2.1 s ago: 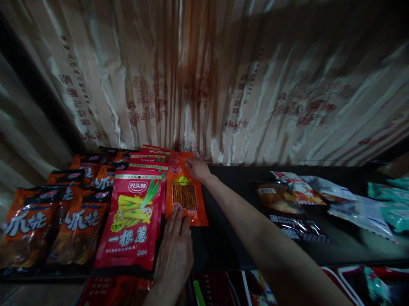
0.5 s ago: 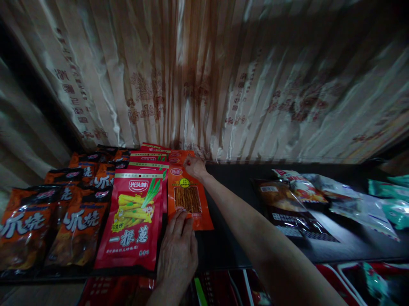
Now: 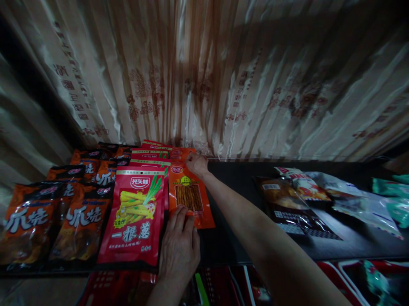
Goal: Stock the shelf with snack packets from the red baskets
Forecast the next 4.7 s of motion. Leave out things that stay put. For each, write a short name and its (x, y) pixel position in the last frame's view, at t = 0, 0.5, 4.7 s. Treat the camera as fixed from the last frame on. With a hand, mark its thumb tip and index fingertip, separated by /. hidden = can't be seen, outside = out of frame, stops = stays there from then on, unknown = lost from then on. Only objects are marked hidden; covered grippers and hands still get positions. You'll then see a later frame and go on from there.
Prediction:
right hand: (189, 160)/(188, 160) (189, 160)/(188, 161) outside

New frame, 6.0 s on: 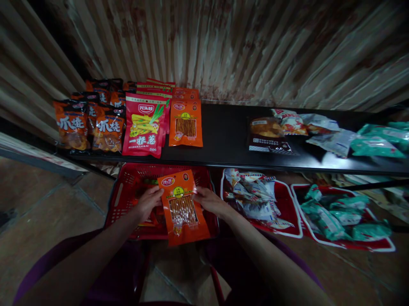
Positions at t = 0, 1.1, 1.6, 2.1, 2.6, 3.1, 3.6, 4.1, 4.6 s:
orange spicy strip snack packet: (183, 208) (184, 207) (184, 206) (182, 203) (183, 200) (179, 193) stops
left hand: (168, 189)/(169, 188) (170, 188)/(172, 187) (172, 199)/(173, 198) (171, 195)/(172, 193) (174, 200)/(175, 196) (170, 194)/(171, 191) (179, 207)/(180, 188) (176, 212)/(177, 188) (177, 214)/(179, 191)
right hand: (192, 196)/(189, 197) (194, 182)/(194, 189) (194, 181)/(193, 186) (193, 189)/(196, 192) (195, 190)/(197, 191) (194, 212)/(195, 205) (196, 209)/(195, 200) (193, 208)/(191, 201) (193, 204)/(191, 199)

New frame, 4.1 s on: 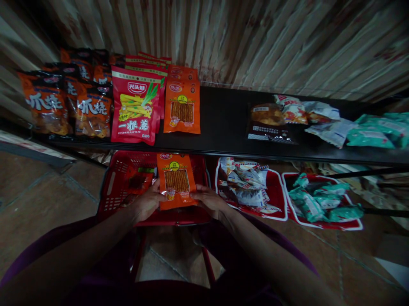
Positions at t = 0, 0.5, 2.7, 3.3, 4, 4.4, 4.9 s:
orange spicy strip snack packet: (176, 180) (177, 182) (170, 195) (173, 195) (173, 194) (172, 190) (175, 193)
left hand: (171, 201)/(172, 177) (172, 203)/(174, 180) (160, 183)/(166, 182) (165, 183)/(170, 181) (163, 184)/(169, 180) (160, 180)/(168, 178) (167, 191)/(172, 186)
right hand: (188, 196)/(187, 190) (188, 193)/(186, 187) (187, 176)/(186, 173) (188, 176)/(189, 179) (186, 176)/(188, 180) (184, 180)/(185, 182) (184, 182)/(186, 181)

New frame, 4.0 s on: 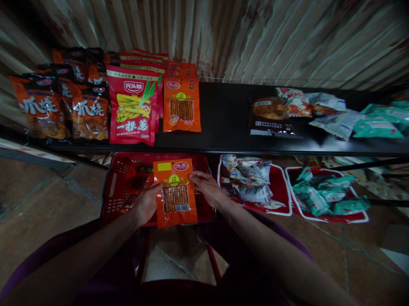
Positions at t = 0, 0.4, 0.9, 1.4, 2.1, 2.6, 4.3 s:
orange spicy strip snack packet: (175, 195) (174, 191) (177, 193) (171, 186) (172, 190) (176, 191) (184, 198)
left hand: (165, 185)/(171, 181) (162, 181)/(170, 178) (169, 192)/(174, 187) (162, 183)/(168, 181) (164, 182)/(171, 179) (167, 181)/(172, 182) (176, 213)/(180, 203)
right hand: (188, 176)/(190, 179) (187, 180)/(187, 182) (187, 182)/(188, 181) (185, 186)/(186, 176) (183, 193)/(173, 181) (172, 195)/(168, 189) (197, 201)/(189, 200)

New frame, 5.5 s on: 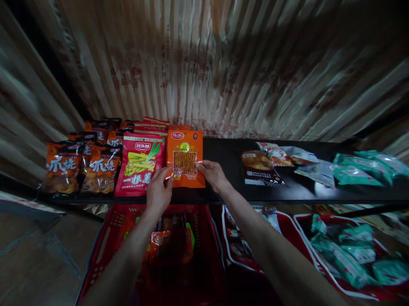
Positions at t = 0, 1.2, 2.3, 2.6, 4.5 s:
orange spicy strip snack packet: (185, 159) (181, 162) (179, 163) (171, 171) (187, 167)
orange spicy strip snack packet: (170, 245) (170, 245) (170, 245) (170, 245) (177, 253)
left hand: (169, 179)/(172, 167) (170, 185)/(174, 179) (173, 191)/(180, 181) (163, 194)/(173, 189) (162, 254)/(161, 244)
right hand: (195, 164)/(194, 168) (193, 165)/(194, 169) (184, 172)/(184, 163) (182, 189)/(177, 179) (214, 232)/(213, 230)

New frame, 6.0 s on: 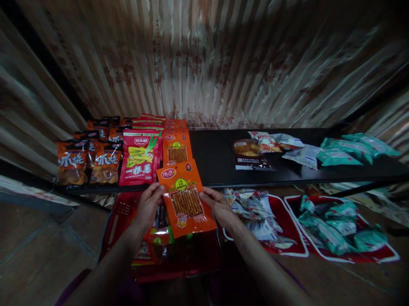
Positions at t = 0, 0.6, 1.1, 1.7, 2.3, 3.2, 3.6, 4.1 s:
orange spicy strip snack packet: (185, 200) (183, 200) (185, 193) (177, 184) (183, 178) (186, 179) (188, 181) (189, 181)
left hand: (166, 188)/(165, 187) (165, 189)/(162, 189) (174, 197)/(174, 192) (167, 191)/(167, 186) (178, 201)/(177, 188) (182, 202)/(181, 191) stops
right hand: (200, 194)/(195, 191) (197, 195)/(194, 193) (200, 194)/(196, 189) (196, 205)/(191, 186) (199, 199)/(196, 179) (200, 192)/(209, 173) (204, 193)/(207, 175) (204, 192)/(205, 177)

